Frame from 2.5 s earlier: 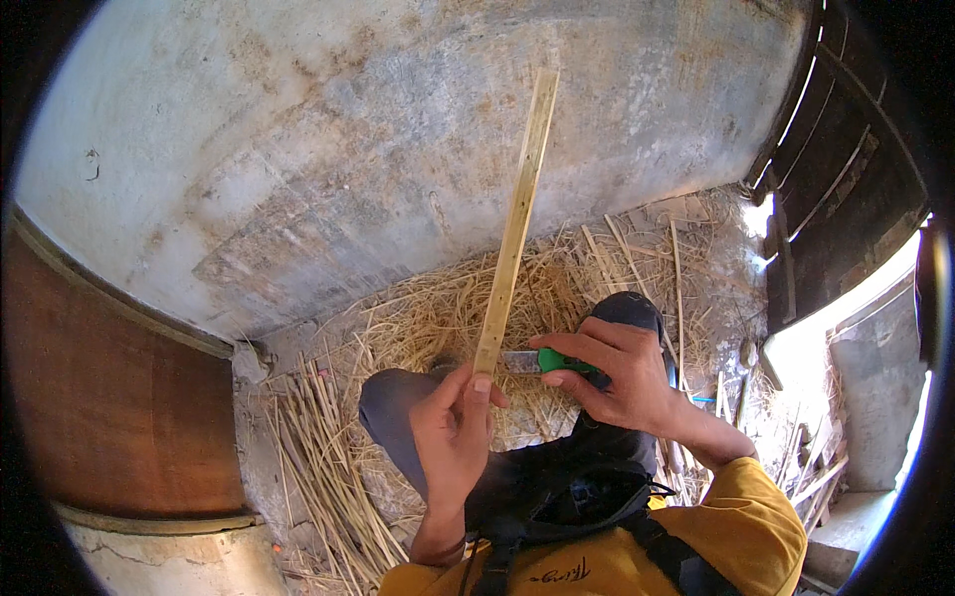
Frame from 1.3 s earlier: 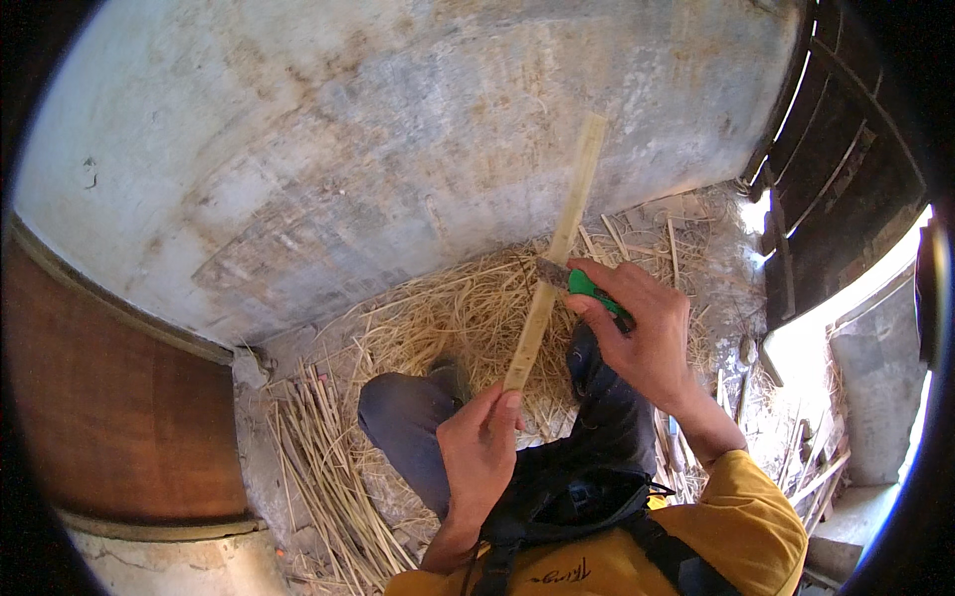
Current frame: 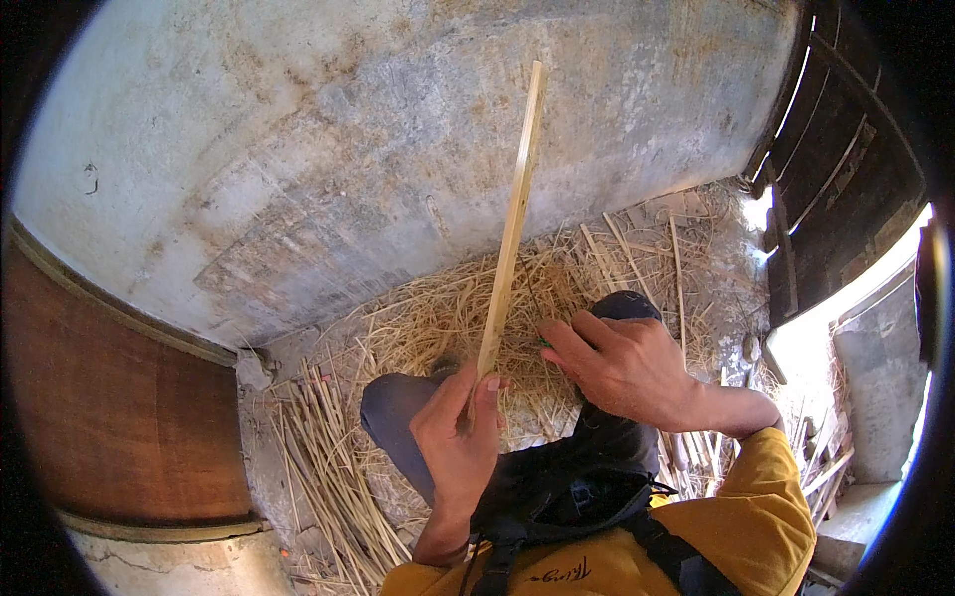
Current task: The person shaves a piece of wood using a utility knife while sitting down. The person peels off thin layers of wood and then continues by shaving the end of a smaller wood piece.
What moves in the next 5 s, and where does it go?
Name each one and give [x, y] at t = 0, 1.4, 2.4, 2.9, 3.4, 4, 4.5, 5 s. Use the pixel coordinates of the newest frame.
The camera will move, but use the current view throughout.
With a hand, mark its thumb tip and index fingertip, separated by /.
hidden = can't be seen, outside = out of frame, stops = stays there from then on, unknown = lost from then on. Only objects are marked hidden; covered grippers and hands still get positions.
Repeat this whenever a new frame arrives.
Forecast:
long flat bamboo strip: [494, 328] [484, 324] [489, 323] [487, 323] [510, 319] [524, 298] [522, 279] [523, 275]
green utility knife: [555, 352] [542, 372] [551, 394] [563, 349] [560, 319] [583, 279] [581, 238] [581, 236]
left hand: [487, 378]/[484, 354] [476, 374]/[470, 346] [483, 378]/[473, 345] [481, 373]/[483, 351] [500, 381]/[502, 359] [494, 436]/[491, 406] [496, 471]/[507, 455] [494, 471]/[506, 456]
right hand: [550, 362]/[558, 335] [533, 346]/[521, 382] [535, 347]/[531, 385] [552, 356]/[530, 332] [509, 347]/[514, 334] [535, 284]/[532, 287] [534, 240]/[535, 226] [536, 242]/[536, 224]

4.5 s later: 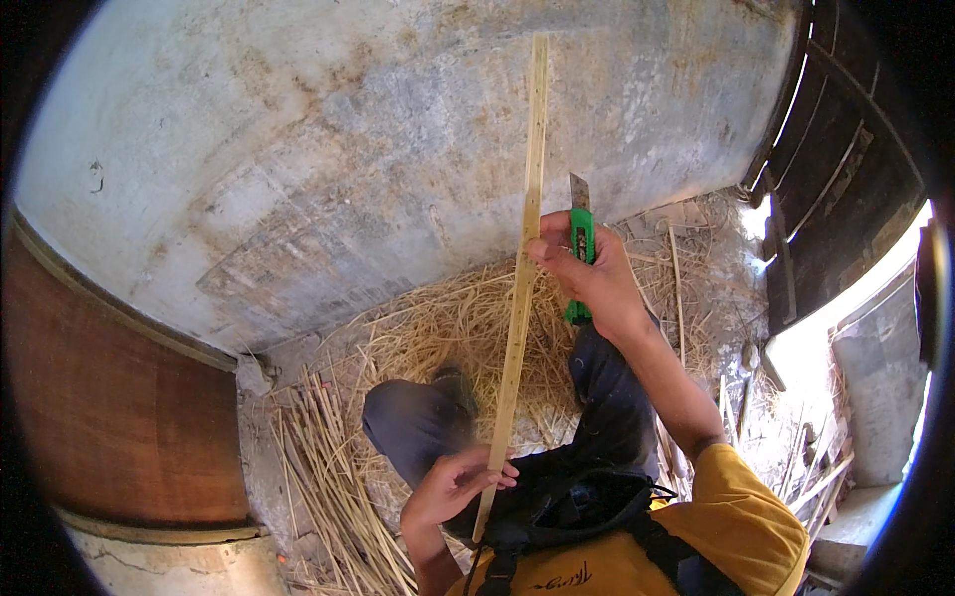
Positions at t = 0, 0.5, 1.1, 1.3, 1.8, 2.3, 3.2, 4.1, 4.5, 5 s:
green utility knife: [582, 246] [582, 244] [585, 252] [586, 252] [583, 260] [568, 276] [565, 343] [554, 340] stops
left hand: [497, 476]/[508, 460] [495, 476]/[507, 461] [492, 482]/[509, 459] [493, 481]/[505, 466] [488, 487]/[509, 466] [494, 449]/[484, 392] [509, 363]/[492, 318] [507, 369]/[491, 326] [507, 372]/[494, 336] [508, 378]/[496, 340]
right hand: [536, 248]/[537, 234] [539, 250]/[539, 232] [541, 260]/[535, 243] [540, 262]/[534, 246] [531, 274]/[526, 252] [513, 302]/[520, 289] [543, 360]/[539, 322] [533, 367]/[533, 313] [535, 367]/[535, 313] [539, 358]/[539, 308]

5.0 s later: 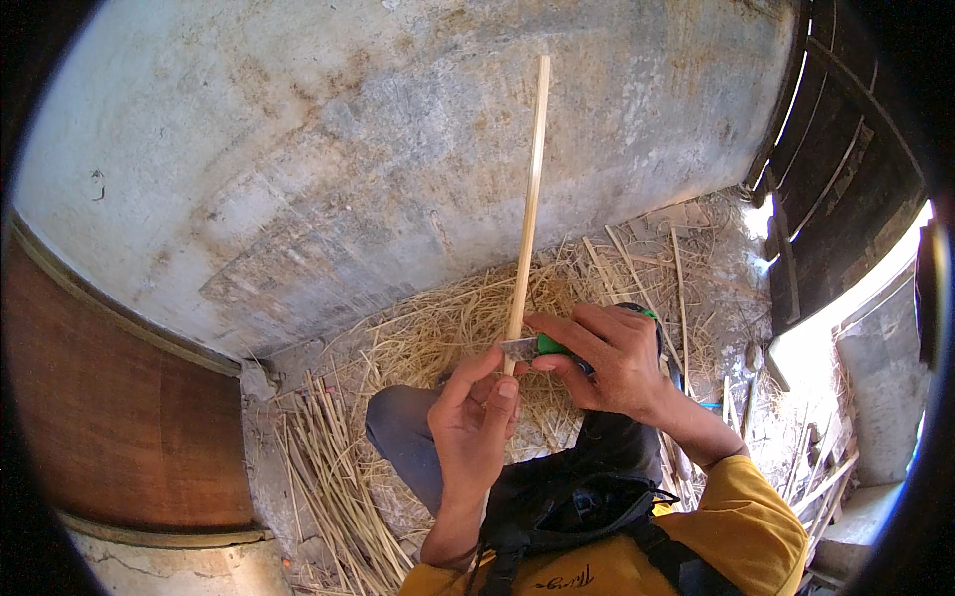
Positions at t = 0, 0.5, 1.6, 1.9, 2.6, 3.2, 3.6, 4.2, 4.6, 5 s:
long flat bamboo strip: [518, 308] [514, 312] [508, 324] [509, 327] [508, 332] [505, 346] [515, 380] [497, 387] [497, 380] [501, 374]
green utility knife: [555, 344] [553, 342] [549, 339] [548, 338] [549, 334] [553, 315] [573, 214] [591, 204] [568, 215] [567, 222]
left hand: [508, 385]/[495, 348] [505, 387]/[493, 349] [504, 393]/[492, 355] [504, 395]/[491, 357] [503, 399]/[489, 361] [503, 410]/[494, 377] [511, 435]/[505, 407] [488, 414]/[507, 410] [488, 396]/[506, 426] [488, 384]/[507, 424]
right hand: [539, 365]/[537, 316] [534, 363]/[533, 315] [531, 359]/[531, 318] [530, 361]/[530, 318] [529, 357]/[529, 315] [535, 332]/[537, 296] [568, 219]/[571, 201] [563, 183]/[546, 188] [524, 221]/[517, 217] [521, 228]/[519, 225]

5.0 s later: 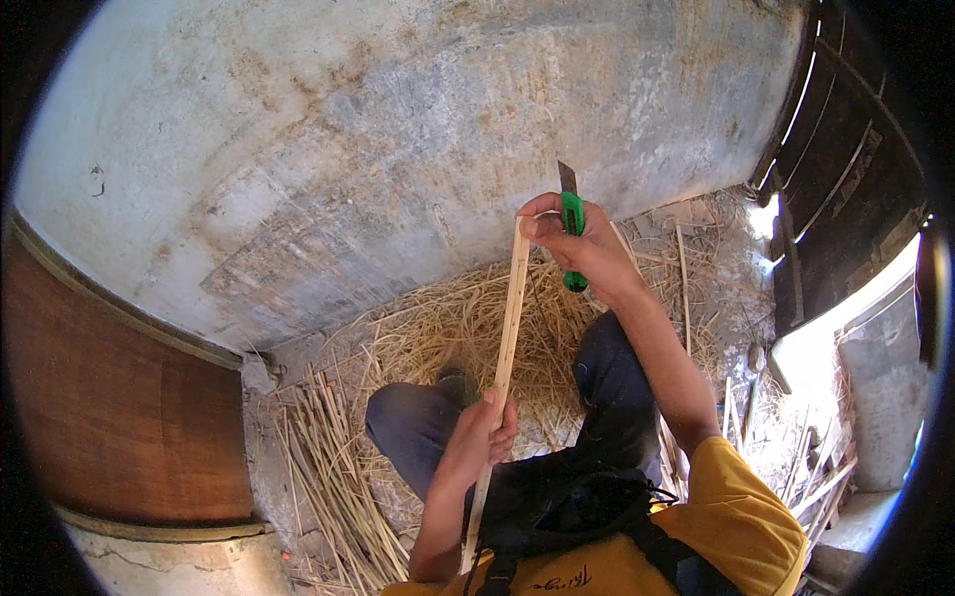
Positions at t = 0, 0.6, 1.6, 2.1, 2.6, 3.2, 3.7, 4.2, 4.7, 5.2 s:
long flat bamboo strip: [503, 375] [525, 365] [507, 352] [508, 346] [516, 342] [515, 339] [502, 339] [494, 339] [511, 341] [504, 342]
green utility knife: [573, 221] [605, 200] [562, 373] [552, 369] [553, 381] [551, 372] [542, 367] [535, 369] [536, 368] [530, 359]
left hand: [489, 384]/[507, 424] [502, 385]/[538, 393] [498, 398]/[498, 359] [497, 397]/[496, 360] [508, 399]/[506, 367] [517, 392]/[512, 378] [508, 388]/[506, 382] [497, 390]/[494, 378] [506, 390]/[514, 395] [504, 384]/[513, 393]
right hand: [525, 226]/[523, 223] [557, 192]/[556, 187] [552, 387]/[553, 359] [553, 387]/[547, 356] [541, 400]/[542, 366] [537, 394]/[536, 357] [526, 384]/[527, 353] [519, 383]/[519, 346] [528, 389]/[520, 348] [520, 380]/[522, 341]

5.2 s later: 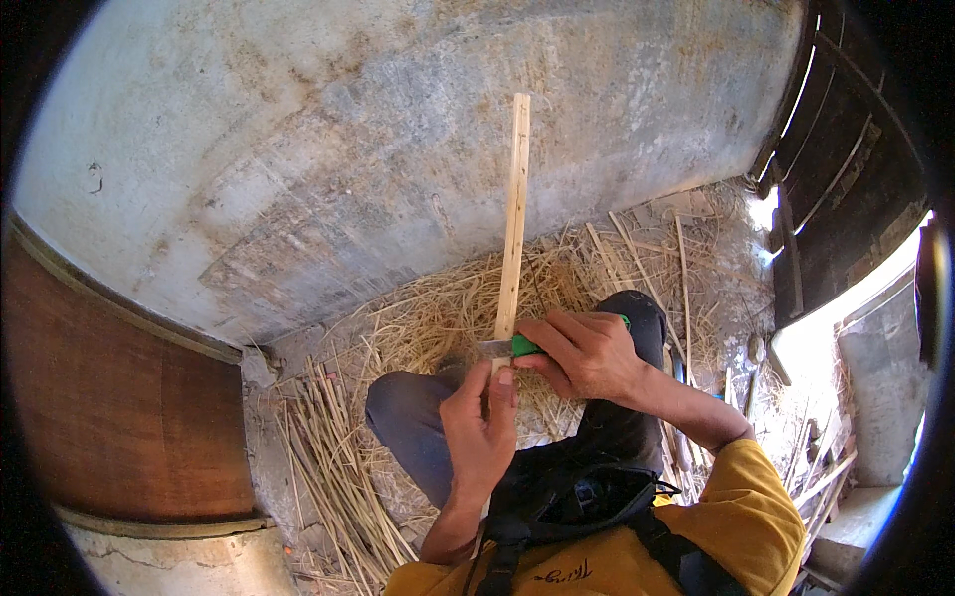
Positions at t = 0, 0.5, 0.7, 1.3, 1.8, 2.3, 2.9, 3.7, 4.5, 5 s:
long flat bamboo strip: [504, 328] [484, 342] [466, 353] [502, 332] [513, 345] [543, 327] [522, 297] [433, 273] [440, 270] [551, 273]
green utility knife: [530, 344] [576, 265] [636, 217] [533, 360] [594, 275] [594, 277] [695, 275] hidden [646, 422] [670, 300]
left hand: [504, 370]/[514, 379] [487, 387]/[497, 383] [470, 390]/[485, 385] [500, 385]/[516, 384] [510, 393]/[526, 394] [527, 403]/[524, 364] [489, 379]/[500, 404] [431, 376]/[440, 390] [439, 378]/[449, 392] [525, 347]/[539, 356]
right hand: [520, 366]/[522, 326] [586, 289]/[590, 262] [629, 228]/[631, 214] [530, 381]/[526, 340] [574, 292]/[579, 256] [550, 289]/[546, 276] [679, 260]/[660, 241] [621, 437]/[632, 431] [641, 426]/[646, 422] [647, 289]/[645, 280]

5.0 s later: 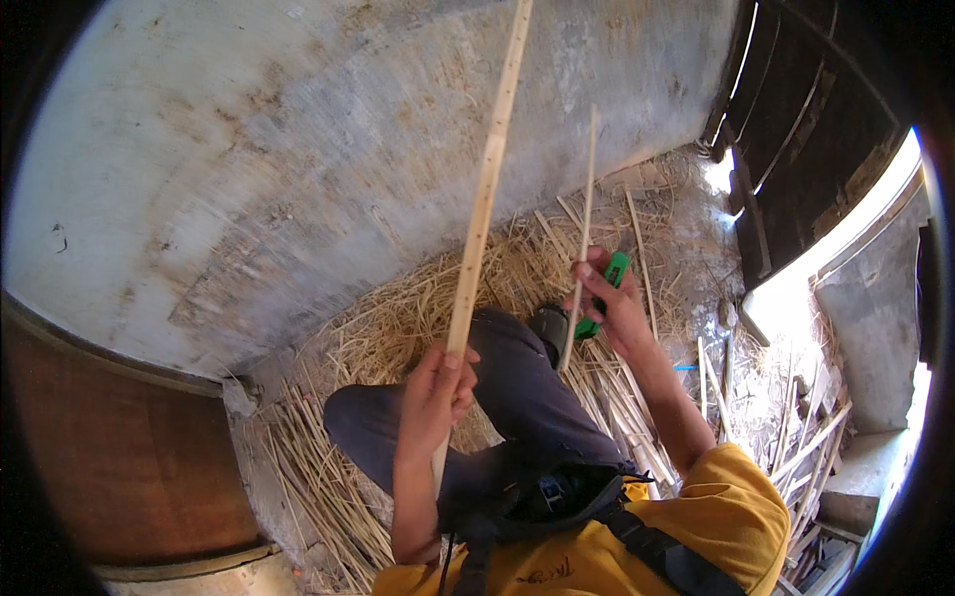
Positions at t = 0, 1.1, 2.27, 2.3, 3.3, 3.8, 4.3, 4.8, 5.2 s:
long flat bamboo strip: [470, 276] [480, 270] [477, 265] [477, 261] [375, 269] [362, 266] [348, 239] [248, 197] [386, 220]
green utility knife: [609, 283] [525, 279] [533, 295] [533, 296] [603, 310] [625, 379] [659, 367] [677, 363] [651, 371]
short thin bamboo stick: [583, 246] [493, 253] [501, 243] [501, 237] [521, 224] [503, 329] [519, 297] [547, 258] [502, 294]
left hand: [451, 353]/[471, 359] [442, 387]/[458, 401] [438, 399]/[458, 406] [437, 400]/[457, 406] [388, 310]/[410, 278] [381, 314]/[384, 268] [363, 300]/[356, 248] [266, 238]/[265, 175] [362, 301]/[354, 241]
right hand: [581, 275]/[579, 266] [464, 293]/[492, 274] [472, 294]/[489, 269] [471, 298]/[488, 273] [556, 298]/[539, 282] [581, 372]/[555, 336] [608, 344]/[595, 315] [619, 336]/[624, 316] [599, 343]/[587, 326]

